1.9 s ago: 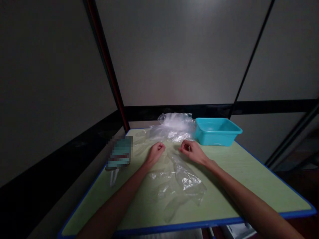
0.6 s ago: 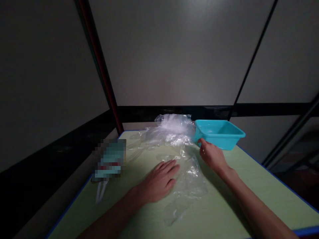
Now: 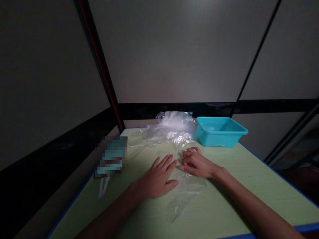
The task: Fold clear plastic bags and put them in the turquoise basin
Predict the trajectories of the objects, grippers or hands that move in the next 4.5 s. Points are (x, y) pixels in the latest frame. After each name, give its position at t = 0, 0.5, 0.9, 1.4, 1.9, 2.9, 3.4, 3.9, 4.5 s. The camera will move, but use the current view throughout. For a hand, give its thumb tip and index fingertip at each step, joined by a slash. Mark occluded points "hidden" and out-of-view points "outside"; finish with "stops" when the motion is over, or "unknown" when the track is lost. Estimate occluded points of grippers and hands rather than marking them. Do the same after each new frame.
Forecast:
clear plastic bag: (179, 181) (176, 178) (175, 179) (172, 179) (173, 178) (172, 177) (171, 176) (171, 177) (172, 174)
left hand: (177, 184)/(177, 164) (167, 186)/(171, 165) (168, 165)/(170, 163) (170, 170)/(170, 156) (171, 171)/(166, 152) (169, 173)/(162, 155) (170, 173)/(162, 155) (163, 174)/(163, 155) (169, 174)/(162, 155)
right hand: (181, 168)/(188, 171) (198, 154)/(210, 161) (191, 149)/(193, 155) (178, 166)/(173, 163) (176, 166)/(177, 151) (182, 168)/(182, 152) (195, 165)/(196, 150) (155, 166)/(157, 152) (179, 167)/(180, 152)

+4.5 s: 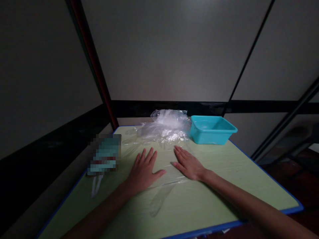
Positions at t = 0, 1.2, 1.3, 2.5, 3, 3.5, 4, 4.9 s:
clear plastic bag: (166, 171) (167, 173) (166, 173) (167, 178) (168, 176) (168, 178) (169, 182) (168, 182)
left hand: (164, 171)/(157, 153) (162, 168)/(160, 157) (163, 169)/(159, 157) (176, 185)/(176, 170) (177, 195)/(169, 169) (175, 200)/(167, 171) (176, 215)/(169, 180) (164, 156)/(166, 148)
right hand: (173, 164)/(174, 150) (165, 167)/(161, 154) (164, 167)/(161, 154) (161, 167)/(158, 154) (170, 170)/(170, 155) (178, 169)/(179, 153) (180, 177)/(179, 159) (165, 161)/(165, 148)

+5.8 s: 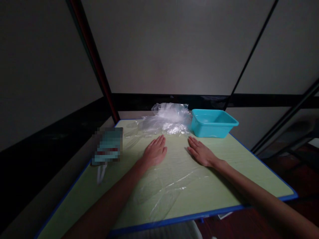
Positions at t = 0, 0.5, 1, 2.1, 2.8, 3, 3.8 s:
left hand: (165, 148)/(165, 140) (164, 148)/(165, 139) (163, 148)/(163, 139) (160, 135)/(159, 135) (160, 140)/(161, 139) (161, 141)/(162, 143) (162, 152)/(161, 155)
right hand: (188, 148)/(188, 139) (171, 156)/(170, 144) (184, 153)/(183, 142) (191, 138)/(190, 141) (191, 144)/(185, 138) (192, 144)/(185, 138) (197, 142)/(188, 136)

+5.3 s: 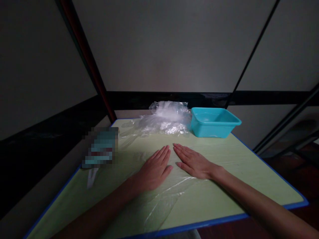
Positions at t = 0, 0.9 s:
right hand: (178, 166)/(174, 148) (179, 159)/(176, 144)

